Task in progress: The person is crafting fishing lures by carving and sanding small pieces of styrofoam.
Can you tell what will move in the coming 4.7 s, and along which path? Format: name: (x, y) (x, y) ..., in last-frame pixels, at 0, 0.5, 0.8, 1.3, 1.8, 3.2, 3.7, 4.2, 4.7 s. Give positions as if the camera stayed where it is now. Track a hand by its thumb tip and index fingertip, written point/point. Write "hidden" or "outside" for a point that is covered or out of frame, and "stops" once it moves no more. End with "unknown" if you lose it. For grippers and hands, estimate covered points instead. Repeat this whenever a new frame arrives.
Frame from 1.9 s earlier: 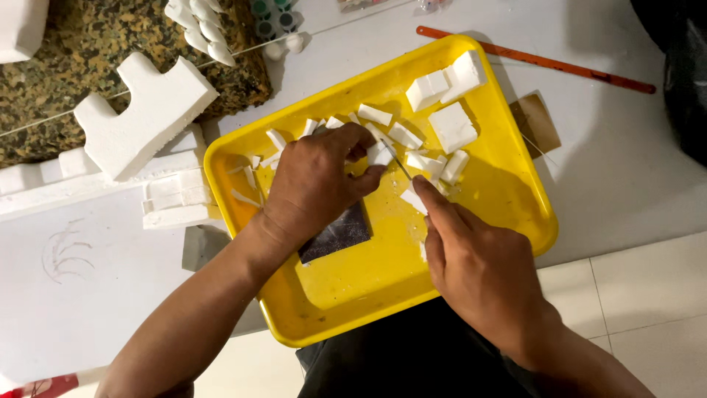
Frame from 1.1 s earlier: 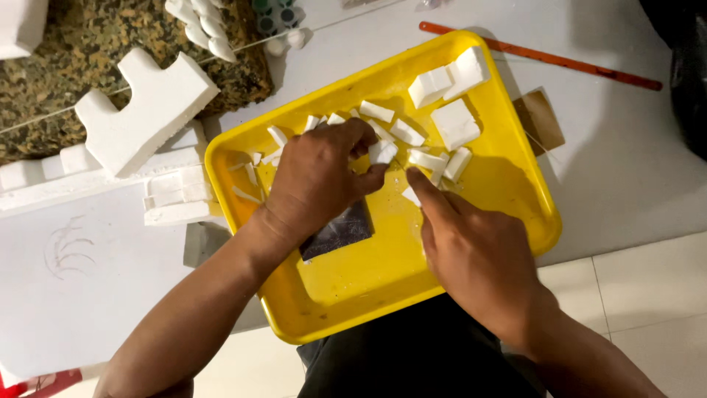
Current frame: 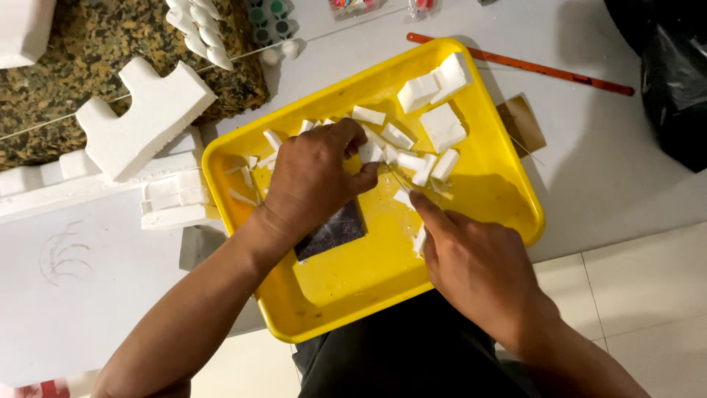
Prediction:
white utility knife with red slider: (409, 190) (445, 177) (451, 161) (434, 176) (431, 184) (397, 221) (395, 222) (388, 220) (383, 216)
small styrofoam block on a thin stick: (371, 151) (369, 160) (372, 174) (377, 176) (376, 177) (337, 193) (341, 196) (351, 197) (355, 200)
left hand: (369, 169)/(354, 149) (357, 178)/(364, 142) (356, 197)/(366, 154) (360, 196)/(376, 152) (365, 192)/(387, 173) (318, 199)/(341, 188) (324, 199)/(333, 203) (334, 201)/(347, 198) (339, 204)/(352, 197)
right hand: (430, 238)/(415, 192) (465, 213)/(455, 185) (408, 204)/(411, 146) (382, 199)/(387, 169) (380, 196)/(386, 168) (409, 232)/(396, 204) (406, 229)/(394, 204) (403, 227)/(387, 204) (396, 227)/(382, 200)

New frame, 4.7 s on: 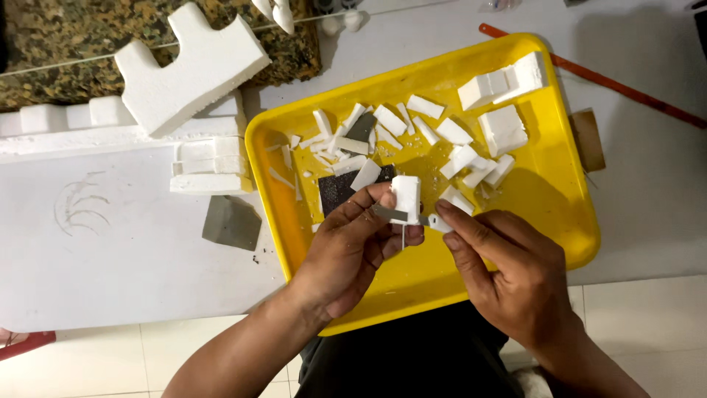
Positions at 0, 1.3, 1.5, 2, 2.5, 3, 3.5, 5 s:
white utility knife with red slider: (439, 222) (452, 207) (441, 199) (440, 193) (472, 186) (454, 200) (466, 228) (464, 233)
small styrofoam block on a thin stick: (405, 199) (403, 206) (407, 207) (405, 206) (401, 204) (419, 208) (406, 191) (404, 191)
left hand: (389, 201)/(401, 194) (384, 206)/(389, 196) (390, 208)/(391, 204) (388, 206)/(390, 198) (381, 202)/(391, 187) (406, 214)/(416, 200) (388, 194)/(393, 185) (388, 194)/(389, 184)
right hand: (450, 236)/(442, 205) (464, 221)/(459, 192) (452, 210)/(445, 181) (451, 206)/(443, 177) (484, 207)/(473, 174) (428, 239)/(438, 184) (475, 237)/(467, 210) (475, 243)/(466, 216)

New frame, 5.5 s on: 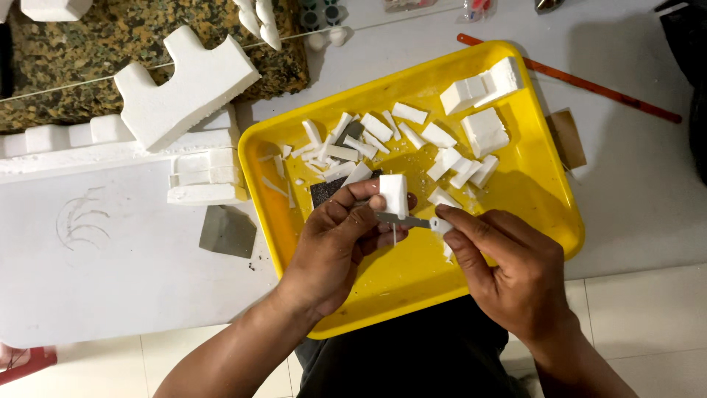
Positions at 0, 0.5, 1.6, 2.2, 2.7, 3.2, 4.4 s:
white utility knife with red slider: (440, 226) (441, 217) (439, 196) (444, 191) (454, 220) (446, 224) (436, 220)
small styrofoam block on a thin stick: (393, 197) (397, 203) (395, 203) (407, 208) (383, 186) (388, 193) (397, 203)
left hand: (377, 202)/(382, 191) (382, 207)/(388, 193) (381, 207)/(382, 193) (386, 211)/(402, 193) (364, 196)/(372, 180) (369, 199)/(392, 184) (380, 207)/(396, 193)
right hand: (448, 233)/(441, 208) (449, 224)/(444, 202) (450, 203)/(443, 184) (412, 240)/(419, 185) (462, 233)/(452, 208) (452, 234)/(443, 207) (446, 229)/(437, 203)

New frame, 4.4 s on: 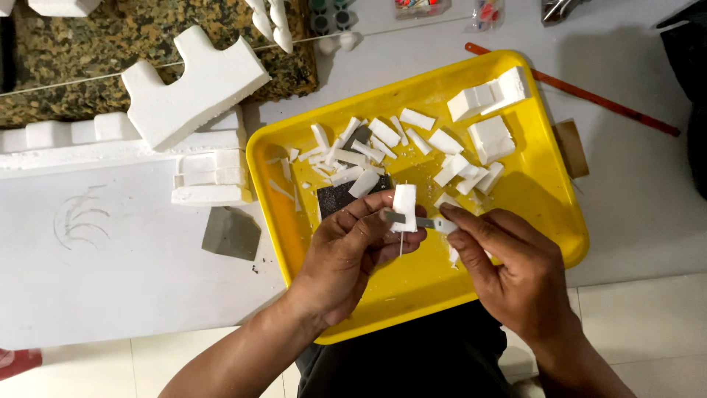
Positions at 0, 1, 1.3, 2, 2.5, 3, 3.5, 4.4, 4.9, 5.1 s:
white utility knife with red slider: (444, 226) (445, 212) (443, 208) (491, 191) (476, 203) (461, 229) (456, 229) (450, 214) (438, 213) (454, 208)
small styrofoam block on a thin stick: (404, 208) (402, 212) (404, 215) (399, 209) (422, 215) (396, 191) (399, 194) (409, 209) (415, 220) (406, 215)
left hand: (387, 212)/(403, 198) (389, 218)/(401, 202) (390, 220)/(395, 208) (384, 217)/(398, 192) (414, 242)/(414, 204) (379, 200)/(394, 186) (386, 203)/(402, 189) (395, 217)/(407, 202) (402, 227)/(410, 209) (390, 221)/(403, 203)
right hand: (453, 235)/(445, 209) (451, 220)/(448, 194) (451, 218)/(445, 191) (461, 212)/(453, 182) (425, 235)/(428, 206) (471, 244)/(457, 213) (464, 241)/(453, 212) (457, 228)/(448, 198) (446, 226)/(434, 197) (462, 221)/(452, 190)

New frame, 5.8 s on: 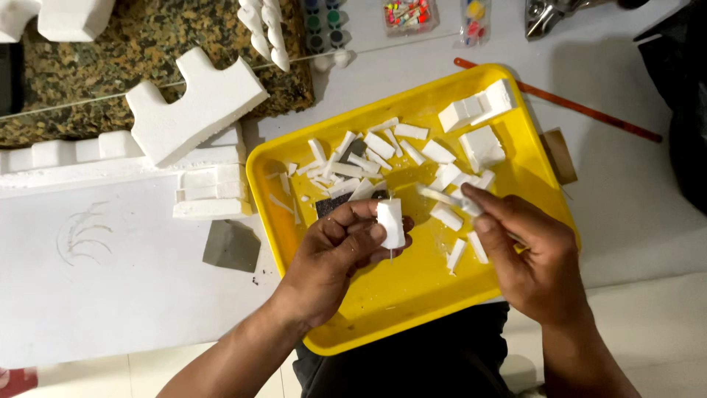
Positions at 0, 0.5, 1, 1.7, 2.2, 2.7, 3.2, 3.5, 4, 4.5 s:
white utility knife with red slider: (470, 206) (438, 227) (438, 228) (434, 232) (440, 222) (436, 218) (443, 208) (431, 209) (469, 199) (474, 194)
small styrofoam block on a thin stick: (390, 223) (404, 221) (405, 217) (405, 222) (404, 223) (406, 227) (398, 224) (403, 227) (399, 220) (424, 230)
left hand: (380, 231)/(385, 211) (395, 239)/(401, 209) (396, 243)/(397, 203) (399, 250)/(401, 207) (396, 246)/(397, 206) (397, 249)/(400, 209) (390, 245)/(390, 207) (393, 248)/(395, 207) (398, 247)/(390, 201) (401, 244)/(417, 215)
right hand: (479, 222)/(467, 190) (448, 239)/(435, 217) (447, 238)/(434, 215) (442, 239)/(432, 217) (447, 229)/(438, 211) (445, 224)/(434, 206) (450, 218)/(442, 198) (439, 217)/(428, 198) (442, 238)/(439, 204) (442, 229)/(427, 209)

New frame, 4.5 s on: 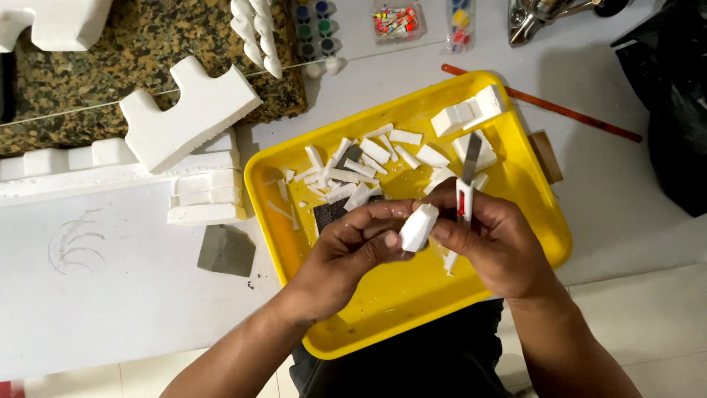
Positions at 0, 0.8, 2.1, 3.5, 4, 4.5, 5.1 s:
white utility knife with red slider: (465, 192) (433, 235) (423, 236) (432, 221) (438, 214) (449, 203) (458, 210)
small styrofoam block on a thin stick: (418, 228) (390, 214) (400, 218) (405, 227) (409, 232) (398, 229) (407, 231)
left hand: (396, 242)/(411, 213) (379, 230)/(394, 210) (388, 234)/(401, 216) (395, 247)/(400, 221) (396, 250)/(402, 220) (387, 246)/(394, 215) (407, 253)/(399, 217)
right hand: (435, 227)/(420, 208) (439, 238)/(436, 227) (428, 239)/(423, 229) (436, 222)/(430, 212) (445, 217)/(437, 205) (456, 211)/(449, 200) (415, 243)/(417, 218)

